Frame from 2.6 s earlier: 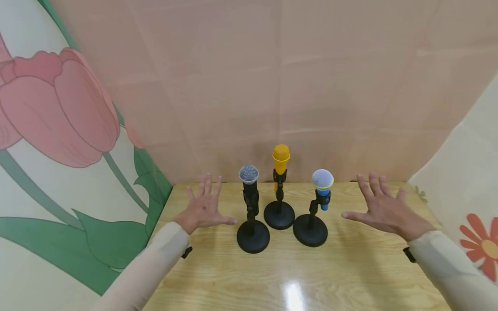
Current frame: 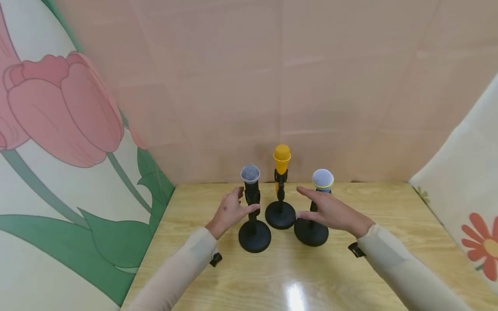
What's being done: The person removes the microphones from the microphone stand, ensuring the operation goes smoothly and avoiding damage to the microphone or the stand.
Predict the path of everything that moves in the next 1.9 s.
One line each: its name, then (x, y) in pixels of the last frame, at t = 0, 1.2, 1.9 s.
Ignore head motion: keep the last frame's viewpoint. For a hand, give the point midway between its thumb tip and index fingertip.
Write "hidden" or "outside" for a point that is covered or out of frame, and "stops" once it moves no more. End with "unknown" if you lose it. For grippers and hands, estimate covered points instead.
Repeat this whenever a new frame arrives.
black microphone with silver mesh head: (251, 189) (251, 189) (259, 197)
right hand: (305, 202) (293, 187) (288, 190)

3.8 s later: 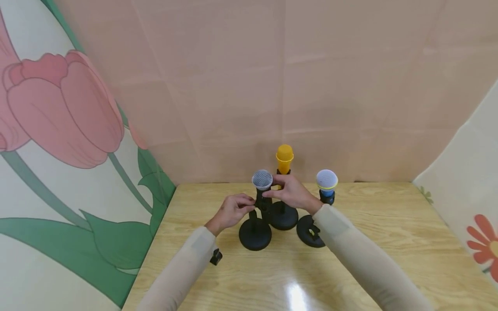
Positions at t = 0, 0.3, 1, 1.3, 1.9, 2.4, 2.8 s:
black microphone with silver mesh head: (264, 196) (264, 195) (263, 193) (263, 191) (263, 187) (266, 180) hidden
right hand: (272, 190) (272, 189) (272, 187) (271, 185) (272, 180) (275, 172) unknown

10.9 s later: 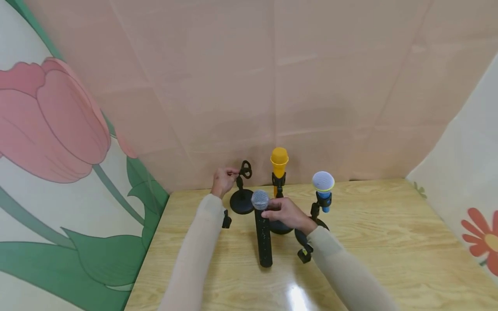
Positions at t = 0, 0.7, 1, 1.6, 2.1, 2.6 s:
black microphone with silver mesh head: (263, 229) (259, 231) (258, 233) (254, 232) stops
right hand: (271, 212) (266, 215) (264, 216) (261, 214) stops

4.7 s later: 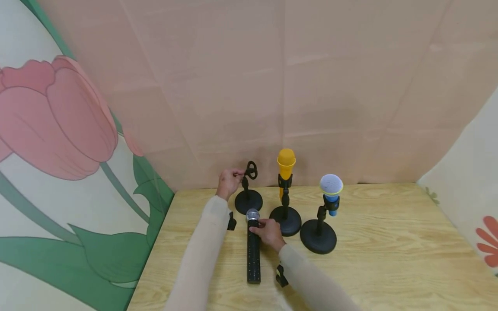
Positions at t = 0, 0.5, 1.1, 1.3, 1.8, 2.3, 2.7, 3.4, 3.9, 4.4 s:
left hand: (253, 174) (254, 171) (255, 172) (257, 178) (267, 184) (277, 188) (286, 190) (294, 191) stops
right hand: (263, 225) (262, 225) (267, 223) (269, 222) (276, 217) (288, 209) (298, 206) (311, 198) (312, 193) (311, 192)

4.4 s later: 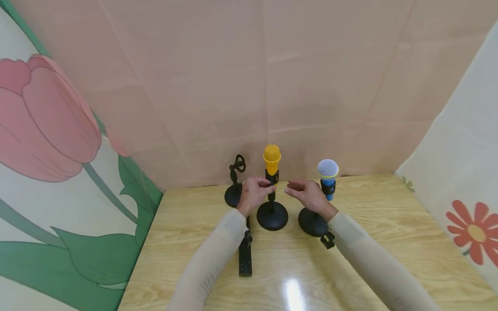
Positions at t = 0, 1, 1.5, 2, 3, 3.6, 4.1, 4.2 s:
yellow microphone: (272, 168) (281, 174) (282, 178) (281, 178) (281, 173) (281, 168) (282, 162) (282, 160)
right hand: (296, 185) (294, 176) (289, 177) (289, 177) (290, 171) (290, 165) (290, 159) (290, 157)

